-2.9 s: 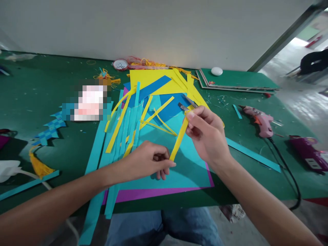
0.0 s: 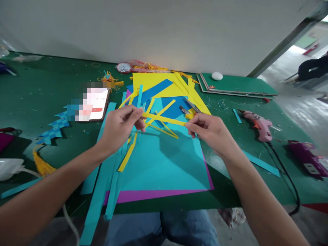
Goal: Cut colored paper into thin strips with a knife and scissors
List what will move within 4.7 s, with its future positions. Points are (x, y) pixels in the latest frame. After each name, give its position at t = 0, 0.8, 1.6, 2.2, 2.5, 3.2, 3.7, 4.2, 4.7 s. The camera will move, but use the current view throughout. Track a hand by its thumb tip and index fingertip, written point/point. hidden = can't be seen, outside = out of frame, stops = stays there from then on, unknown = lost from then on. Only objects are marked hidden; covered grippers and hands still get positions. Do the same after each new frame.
folded yellow paper strip: (164, 120) (156, 161) stops
turquoise paper strip: (139, 100) (139, 100) (138, 116) (172, 125) (173, 128) (175, 130) (174, 133) (174, 135) (136, 124)
left hand: (143, 110)/(143, 124) (147, 124)/(144, 119) (146, 116)/(147, 110) (164, 148)/(167, 127) (167, 151)/(170, 128) (168, 146)/(174, 130) (168, 151)/(173, 130) (168, 151)/(173, 132) (161, 134)/(154, 132)
right hand: (184, 125)/(190, 130) (175, 134)/(177, 132) (175, 129)/(172, 126) (171, 132)/(171, 136) (172, 132)/(173, 137) (174, 131)/(175, 136) (173, 132)/(168, 133) (174, 128)/(171, 139) (172, 138)/(170, 139)

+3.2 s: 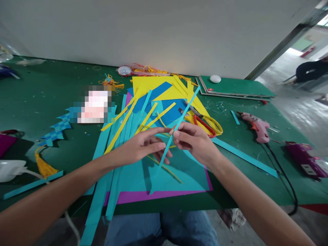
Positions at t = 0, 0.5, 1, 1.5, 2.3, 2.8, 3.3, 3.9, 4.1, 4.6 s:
turquoise paper strip: (174, 132) (173, 135) (173, 137) (137, 127) (144, 137) (145, 138) (144, 138) (138, 132) stops
red and yellow handled scissors: (200, 118) (200, 118) (200, 118) (200, 118) (200, 118) (199, 117) (218, 103) (188, 127) (183, 127) (179, 129)
left hand: (167, 147)/(174, 132) (168, 152)/(172, 132) (168, 152)/(172, 134) (161, 135)/(153, 134) (157, 138)/(157, 138) (158, 141)/(159, 141) (158, 140)/(159, 140) (155, 133)/(154, 132) (153, 131)/(151, 130) (152, 131)/(151, 130)
right hand: (173, 133)/(174, 137) (172, 134)/(167, 135) (173, 130)/(170, 141) (171, 139)/(169, 140) (196, 118)/(195, 117) (203, 123)/(201, 117) (207, 111)/(227, 89) (194, 132)/(190, 112) (192, 131)/(187, 112) (187, 134)/(184, 113)

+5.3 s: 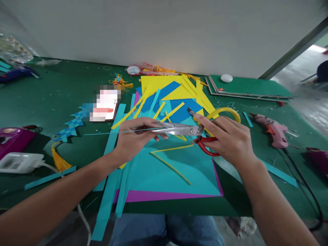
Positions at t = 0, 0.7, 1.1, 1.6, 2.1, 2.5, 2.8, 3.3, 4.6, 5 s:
turquoise paper strip: (151, 129) (148, 129) (153, 122) (153, 124) (153, 125) (153, 129) (153, 128) (153, 126) (153, 126) (156, 129)
left hand: (163, 132)/(162, 129) (162, 131)/(164, 128) (162, 128)/(163, 122) (160, 127)/(160, 125) (163, 128)/(161, 126) (166, 132)/(165, 130) (166, 132)/(165, 131) (164, 129)/(162, 129) (163, 129)/(163, 128) (167, 132)/(166, 132)
right hand: (197, 137)/(197, 115) (198, 138)/(196, 117) (202, 135)/(201, 117) (200, 135)/(199, 117) (198, 136)/(197, 118) (198, 135)/(194, 120) (197, 137)/(194, 121) (196, 135)/(195, 116) (196, 136)/(194, 120) (196, 134)/(195, 117)

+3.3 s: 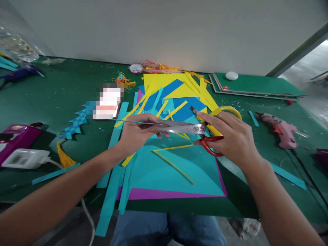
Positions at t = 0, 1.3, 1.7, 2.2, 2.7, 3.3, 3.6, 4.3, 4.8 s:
turquoise paper strip: (156, 124) (156, 124) (159, 127) (161, 126) (163, 126) (162, 127) (163, 128) (161, 127) (159, 127)
red and yellow handled scissors: (200, 129) (198, 130) (200, 127) (207, 122) (201, 128) (197, 132) stops
left hand: (167, 127)/(165, 127) (166, 127)/(166, 127) (170, 130)/(169, 130) (172, 130)/(172, 131) (172, 130)/(168, 130) stops
right hand: (200, 134)/(199, 114) (200, 134)/(197, 118) (199, 133)/(199, 115) (195, 136)/(199, 121) (192, 141)/(197, 122) (197, 137)/(195, 122) (197, 137)/(196, 123) (195, 138)/(198, 125) (196, 138)/(199, 127)

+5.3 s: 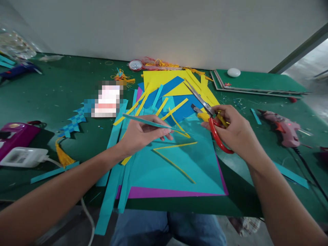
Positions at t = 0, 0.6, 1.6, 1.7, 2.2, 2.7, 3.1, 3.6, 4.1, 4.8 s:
turquoise paper strip: (165, 128) (168, 136) (170, 130) (171, 130) (172, 140) (177, 163) (178, 164) (179, 165) (180, 164) (182, 154)
left hand: (172, 131)/(170, 132) (165, 126)/(167, 139) (173, 126)/(179, 122) (170, 123)/(181, 126) (173, 130)/(177, 143) (180, 149)/(174, 165) (178, 151)/(172, 169) (179, 151)/(171, 169) (184, 154)/(181, 164) (187, 156)/(176, 161)
right hand: (202, 123)/(211, 110) (211, 122)/(214, 109) (177, 145)/(177, 154) (177, 143)/(179, 153) (177, 141)/(184, 152) (174, 144)/(177, 145) (175, 146)/(181, 150) (174, 147)/(181, 150) (178, 140)/(185, 146) (185, 129)/(189, 134)

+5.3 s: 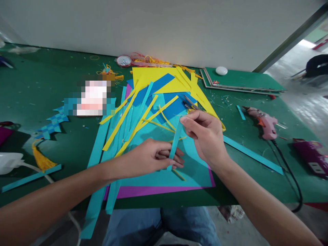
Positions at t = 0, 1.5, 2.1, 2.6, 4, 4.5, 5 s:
turquoise paper strip: (175, 143) (186, 135) (179, 152) (159, 130) (146, 129) (138, 129) (135, 129)
red and yellow handled scissors: (196, 107) (196, 107) (196, 107) (196, 107) (201, 119) (186, 131) (184, 131)
left hand: (178, 165)/(183, 159) (182, 163)/(177, 180) (177, 151)/(173, 157) (165, 137)/(165, 136) (160, 132)/(155, 132) (157, 132)/(150, 131) (154, 133)/(151, 132)
right hand: (182, 118)/(185, 124) (199, 106)/(204, 115) (173, 132)/(177, 133) (176, 141)/(177, 147) (191, 145)/(195, 109) (182, 149)/(181, 121) (181, 148)/(181, 123)

